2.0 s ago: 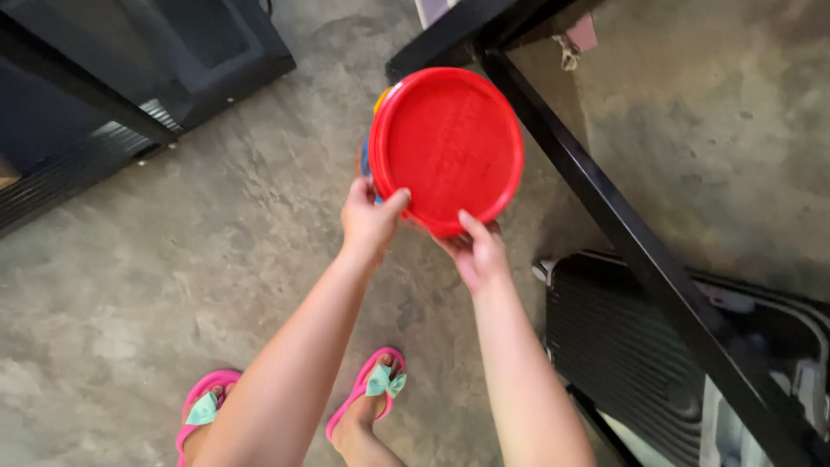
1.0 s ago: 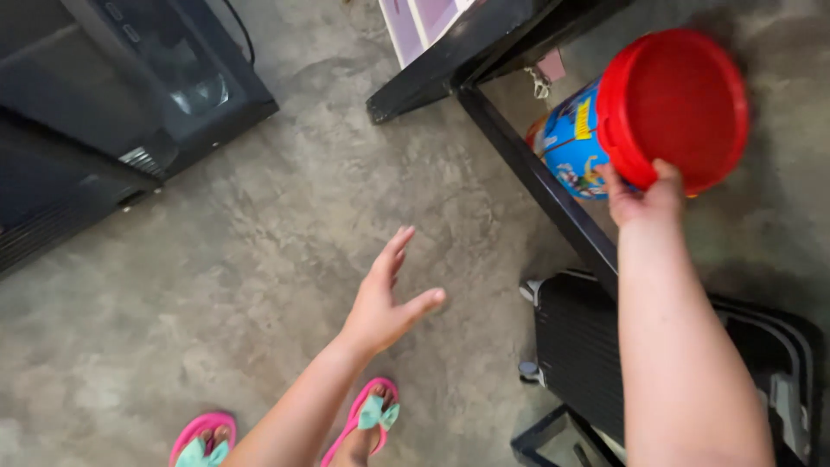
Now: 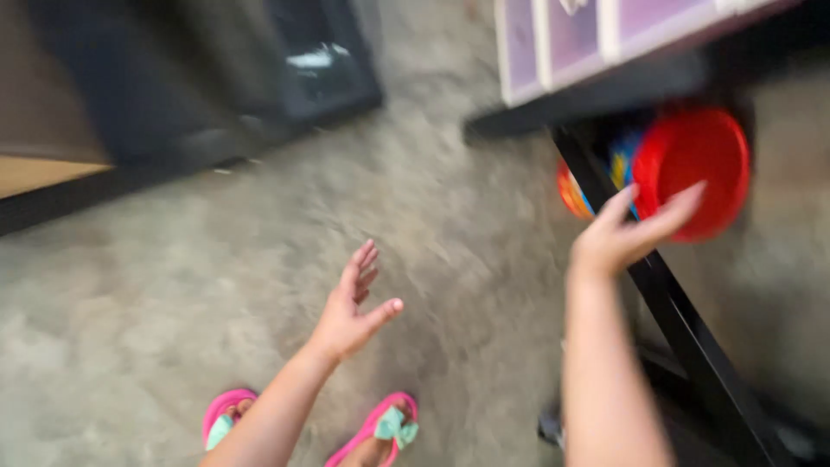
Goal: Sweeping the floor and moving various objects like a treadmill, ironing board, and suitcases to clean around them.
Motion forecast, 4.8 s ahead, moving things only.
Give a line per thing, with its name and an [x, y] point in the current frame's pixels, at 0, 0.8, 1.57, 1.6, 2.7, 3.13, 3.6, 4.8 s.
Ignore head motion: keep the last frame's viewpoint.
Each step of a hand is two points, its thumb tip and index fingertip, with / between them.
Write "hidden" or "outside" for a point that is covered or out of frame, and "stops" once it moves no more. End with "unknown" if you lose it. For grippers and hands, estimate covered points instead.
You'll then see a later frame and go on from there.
cardboard box with orange logos: [39, 123] outside [151, 415] [199, 423] outside outside outside hidden
left hand: [397, 303]/[364, 242] outside unknown
right hand: [624, 190]/[686, 188] outside outside/[339, 460] outside outside outside outside unknown

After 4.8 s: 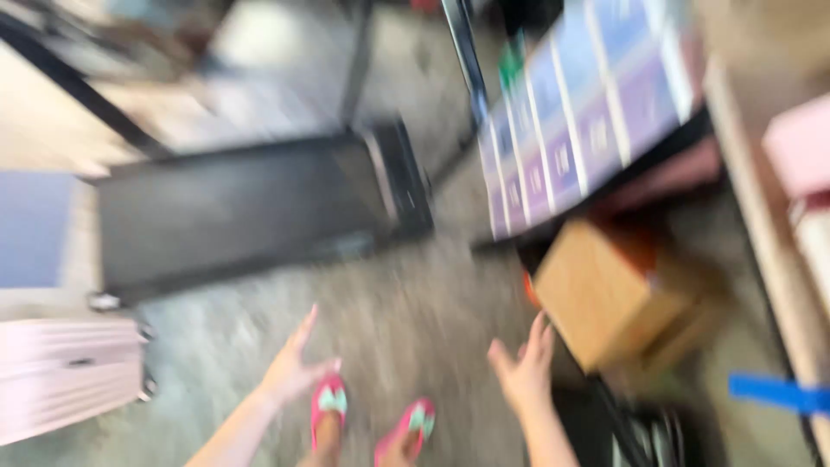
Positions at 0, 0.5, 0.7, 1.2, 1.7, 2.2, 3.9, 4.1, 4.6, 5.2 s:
pink ribbed suitcase: [67, 376] [67, 376] [67, 376] [67, 376] [44, 341] [93, 356] [288, 462] outside outside outside
left hand: [338, 362]/[313, 305] outside outside outside outside outside unknown
right hand: [492, 344]/[548, 312] [305, 451]/[294, 371] outside/[128, 414] outside outside outside outside outside outside outside

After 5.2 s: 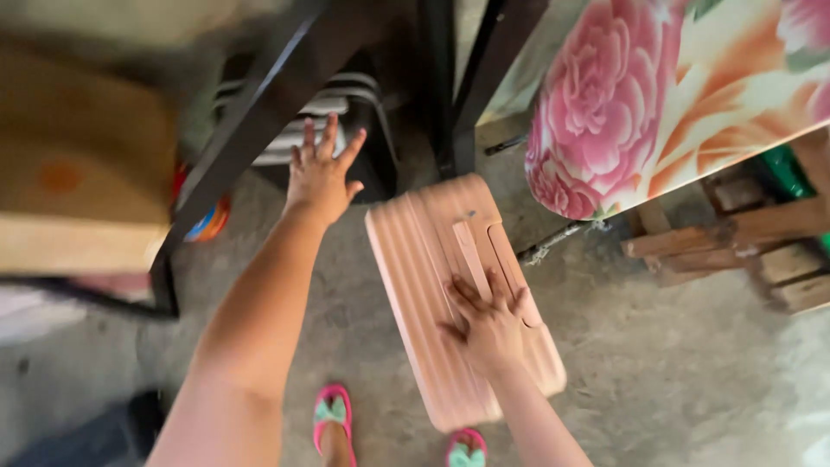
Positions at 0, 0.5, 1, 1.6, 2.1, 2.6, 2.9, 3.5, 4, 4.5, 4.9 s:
cardboard box with orange logos: [80, 169] [80, 169] [80, 169] [80, 169] [73, 153] [65, 159] [50, 159] [37, 160] [29, 153] [50, 165] [50, 165]
pink ribbed suitcase: [464, 302] [451, 286] [413, 280] [413, 282] [401, 282] [383, 267] [383, 267] [383, 267] [383, 267] [383, 267] [394, 272]
black suitcase with gray handle: [311, 130] [288, 136] [260, 147] [256, 142] [255, 139] [253, 139] [258, 132] [268, 125] [225, 130] [222, 116] [210, 129]
left hand: [363, 188]/[365, 129] [347, 146]/[358, 100] [346, 121]/[325, 90] [305, 172]/[326, 136] [169, 228]/[152, 167] [165, 228]/[146, 181] [156, 205]/[119, 159] [138, 230]/[69, 184] [100, 173]/[14, 141] [163, 178]/[103, 140] [247, 295]/[204, 259]
right hand: [440, 325]/[448, 277] [426, 315]/[440, 270] [379, 314]/[399, 268] [378, 317]/[397, 271] [364, 306]/[385, 259] [302, 163]/[294, 115] [317, 136]/[306, 98] [306, 123]/[309, 93] [271, 134]/[254, 101] [290, 137]/[276, 91] [384, 270]/[382, 223]

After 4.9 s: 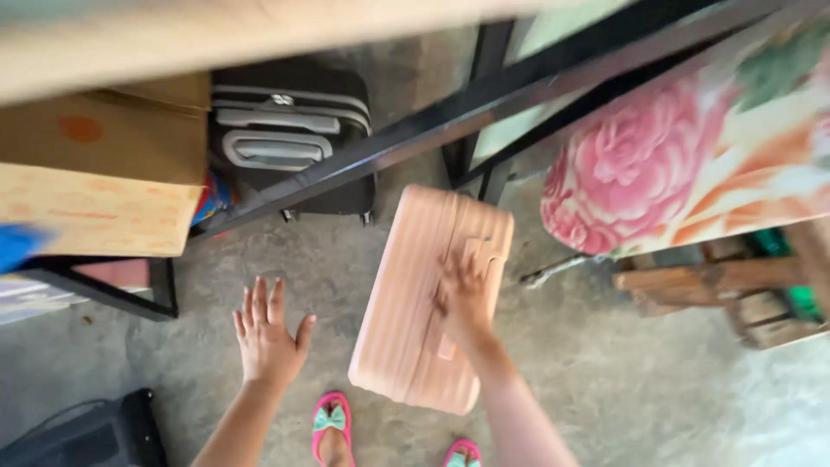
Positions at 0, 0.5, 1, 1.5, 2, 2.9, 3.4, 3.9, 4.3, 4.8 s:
cardboard box with orange logos: [101, 166] [101, 166] [99, 185] [96, 158] [19, 255] [187, 380] [144, 413] [160, 414] [160, 410] [160, 407]
pink ribbed suitcase: [432, 298] [399, 292] stops
black suitcase with gray handle: [292, 140] [292, 140] [292, 140] [292, 140] [292, 140] [292, 140] [263, 154] [252, 151] [243, 154] [248, 143]
left hand: [312, 317]/[276, 280] [89, 362]/outside outside outside outside [131, 446]/[114, 441] [185, 392]/[120, 370] [217, 386]/[162, 351] stops
right hand: [434, 298]/[438, 255] [299, 280]/[312, 220] [237, 141]/[259, 145] [198, 151]/[200, 153] [178, 247]/[204, 210] [236, 413]/[249, 380] [327, 146]/[346, 105] [302, 143]/[311, 112] [313, 170]/[296, 149] [298, 166]/[275, 123]

